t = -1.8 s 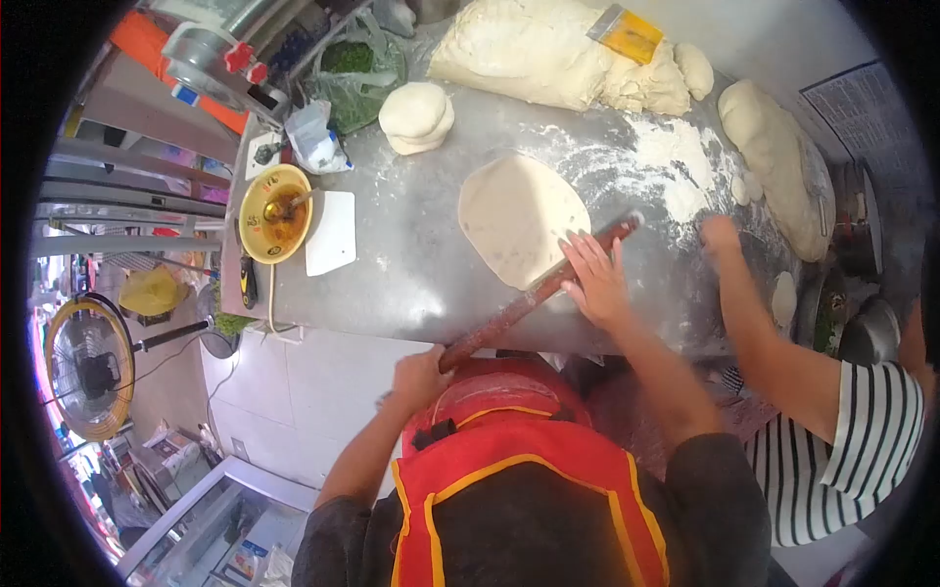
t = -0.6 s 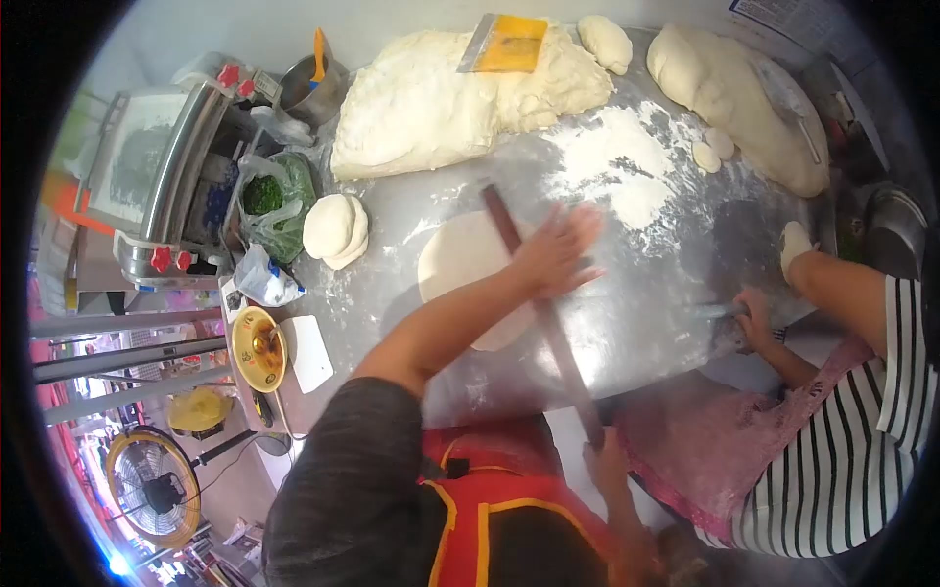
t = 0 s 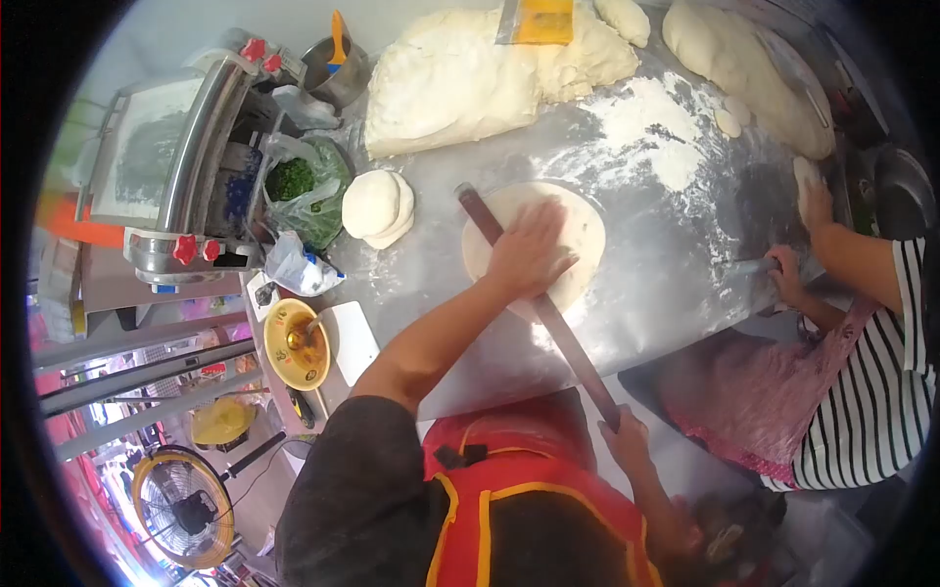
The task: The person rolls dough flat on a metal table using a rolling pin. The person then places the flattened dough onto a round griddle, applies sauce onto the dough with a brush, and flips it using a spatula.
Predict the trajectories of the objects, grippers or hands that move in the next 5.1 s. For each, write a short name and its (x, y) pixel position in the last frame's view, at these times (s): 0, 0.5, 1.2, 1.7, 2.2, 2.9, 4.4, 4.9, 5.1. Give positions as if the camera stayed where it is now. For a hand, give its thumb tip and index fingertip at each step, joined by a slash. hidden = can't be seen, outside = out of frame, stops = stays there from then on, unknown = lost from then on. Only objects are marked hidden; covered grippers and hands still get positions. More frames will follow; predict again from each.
long dark wooden rolling pin: (540, 304) (570, 298) (521, 320) (441, 258) (500, 321) (451, 296) (494, 293) (540, 341) (516, 333)
left hand: (571, 257)/(562, 212) (582, 279)/(582, 237) (440, 338)/(433, 316) (404, 336)/(389, 307) (454, 391)/(444, 361) (439, 418)/(421, 412) (449, 328)/(421, 298) (473, 390)/(466, 365) (453, 358)/(444, 329)
right hand: (598, 424)/(613, 417) (604, 423)/(611, 413) (629, 329)/(634, 302) (449, 164)/(441, 125) (529, 259)/(520, 223) (579, 216)/(583, 207) (562, 255)/(561, 220) (614, 314)/(609, 280) (630, 328)/(626, 303)

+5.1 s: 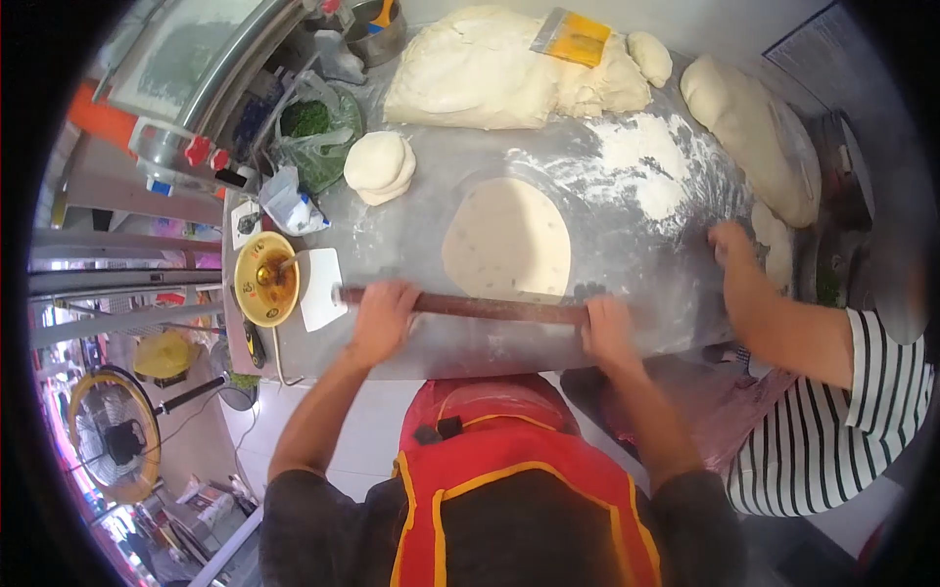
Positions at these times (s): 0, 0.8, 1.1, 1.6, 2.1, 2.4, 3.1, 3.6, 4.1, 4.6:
long dark wooden rolling pin: (482, 308) (535, 293) (594, 281) (535, 287) (516, 295) (581, 288) (481, 249) (477, 256) (440, 304) (392, 270)
left hand: (418, 318)/(417, 289) (555, 264)/(560, 228) (657, 249)/(662, 211) (574, 246)/(583, 208) (510, 273)/(517, 233) (642, 263)/(648, 227) (422, 261)/(401, 228) (421, 291)/(404, 255) (400, 382)/(381, 371) (417, 316)/(397, 291)
right hand: (586, 329)/(587, 305) (568, 406)/(579, 395) (599, 397)/(611, 392) (546, 408)/(561, 405) (543, 406)/(551, 397) (583, 395)/(595, 390) (558, 226)/(571, 193) (553, 251)/(555, 222) (601, 279)/(618, 261) (540, 231)/(545, 221)

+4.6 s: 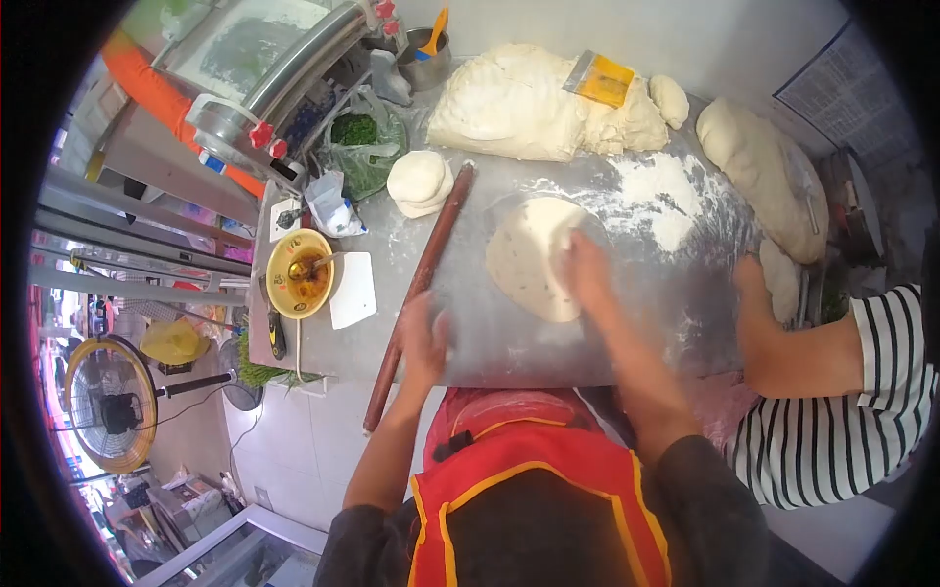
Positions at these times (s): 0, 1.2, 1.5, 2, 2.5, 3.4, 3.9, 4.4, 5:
long dark wooden rolling pin: (417, 291) (417, 291) (417, 291) (417, 291) (417, 291) (417, 291) (423, 274) (502, 320) (523, 256)
round herb-flecked dough piece: (543, 258) (497, 104) stops
round herb-flecked dough piece: (416, 178) (416, 178) (419, 178) (443, 170) (547, 198) (542, 274) (611, 244) (530, 287) (530, 287)
left hand: (444, 321)/(428, 295) (391, 200)/(378, 185) (408, 173)/(399, 175) (443, 172)/(423, 157) (564, 207)/(553, 176) (502, 278)/(488, 241) (411, 321)/(401, 306) (487, 334)/(489, 314) (456, 223)/(442, 188)
right hand: (564, 253)/(568, 244) (560, 211)/(584, 188) (548, 293)/(551, 260) (553, 280)/(562, 254) (598, 299)/(609, 277) (535, 270)/(550, 239) (604, 242)/(621, 221) (582, 327)/(586, 290) (591, 211)/(602, 185)

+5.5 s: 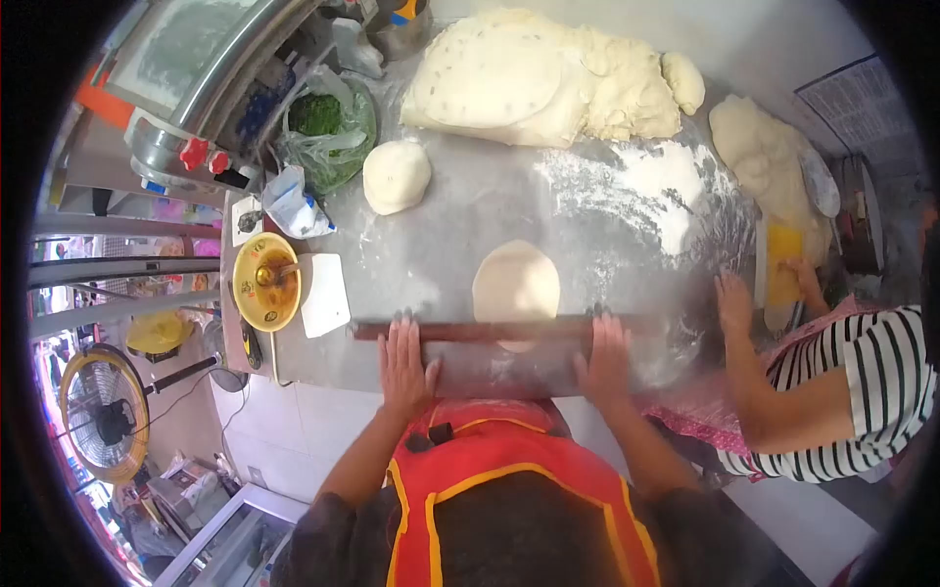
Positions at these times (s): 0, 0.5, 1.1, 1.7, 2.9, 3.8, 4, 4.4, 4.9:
long dark wooden rolling pin: (507, 332) (489, 319) (464, 359) (488, 268) (493, 273) (465, 337) (468, 334) (468, 337) (472, 229)
round herb-flecked dough piece: (517, 293) (517, 293) (473, 288) (506, 286) (506, 286) (497, 227) (488, 223) (525, 273) (525, 273)
left hand: (436, 361)/(413, 325) (429, 340)/(422, 316) (415, 379)/(408, 363) (431, 228)/(411, 188) (431, 232)/(408, 194) (414, 358)/(403, 343) (412, 357)/(403, 339) (400, 357)/(395, 333) (397, 197)/(379, 160)
right hand: (578, 345)/(599, 309) (562, 308)/(580, 272) (469, 264)/(479, 250) (582, 225)/(597, 195) (593, 243)/(614, 211) (514, 191)/(522, 183) (509, 227)/(523, 219) (585, 329)/(595, 307) (563, 170)/(578, 140)

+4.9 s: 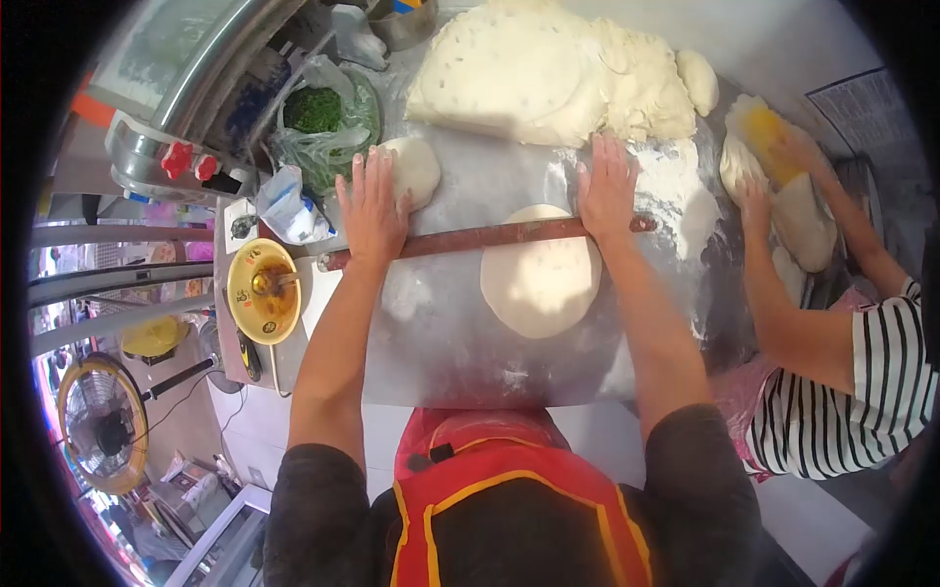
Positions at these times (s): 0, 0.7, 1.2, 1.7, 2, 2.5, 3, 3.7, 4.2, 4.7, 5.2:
long dark wooden rolling pin: (488, 236) (504, 355) (504, 390) (466, 358) (424, 330) (497, 378) (502, 408) (585, 316) (620, 306) (572, 319) (525, 342)
left hand: (405, 200)/(384, 159) (428, 369)/(414, 337) (450, 452)/(436, 444) (428, 444)/(413, 436) (401, 426)/(387, 426) (476, 447)/(462, 435) (465, 441)/(457, 432) (632, 287)/(638, 246) (665, 273)/(670, 230) (613, 282)/(620, 239) (493, 319)/(506, 276)
right hand: (582, 173)/(599, 142) (595, 337)/(610, 305) (569, 344)/(564, 311) (487, 292)/(473, 256) (412, 257)/(394, 219) (512, 282)/(498, 249) (603, 362)/(605, 333) (595, 430)/(607, 425) (624, 428)/(633, 424) (585, 439)/(597, 435) (548, 436)/(560, 427)

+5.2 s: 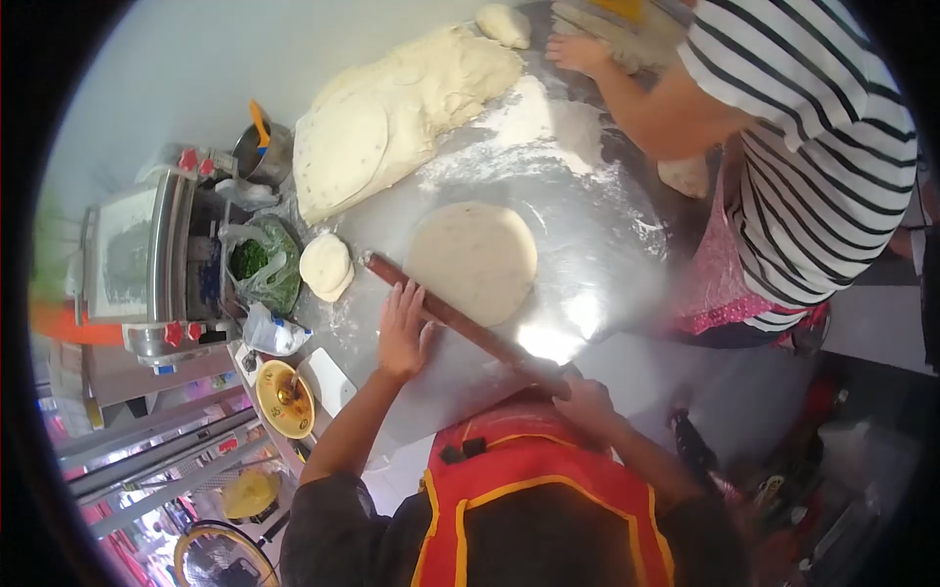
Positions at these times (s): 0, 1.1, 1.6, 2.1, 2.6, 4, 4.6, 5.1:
long dark wooden rolling pin: (473, 330) (441, 290) (444, 304) (480, 350) (535, 281) (461, 317) (439, 309) (449, 321)
left hand: (434, 327)/(418, 289) (391, 344)/(365, 322) (410, 361)/(385, 336) (436, 396)/(422, 377) (549, 246)/(536, 209) (427, 314)/(416, 283) (406, 398)/(387, 382) (418, 408)/(399, 383)
right hand: (554, 400)/(565, 386) (481, 252)/(475, 211) (513, 274)/(505, 243) (556, 311)/(541, 286) (617, 367)/(625, 355) (540, 395)/(548, 376) (462, 265)/(445, 230) (496, 283)/(474, 249)

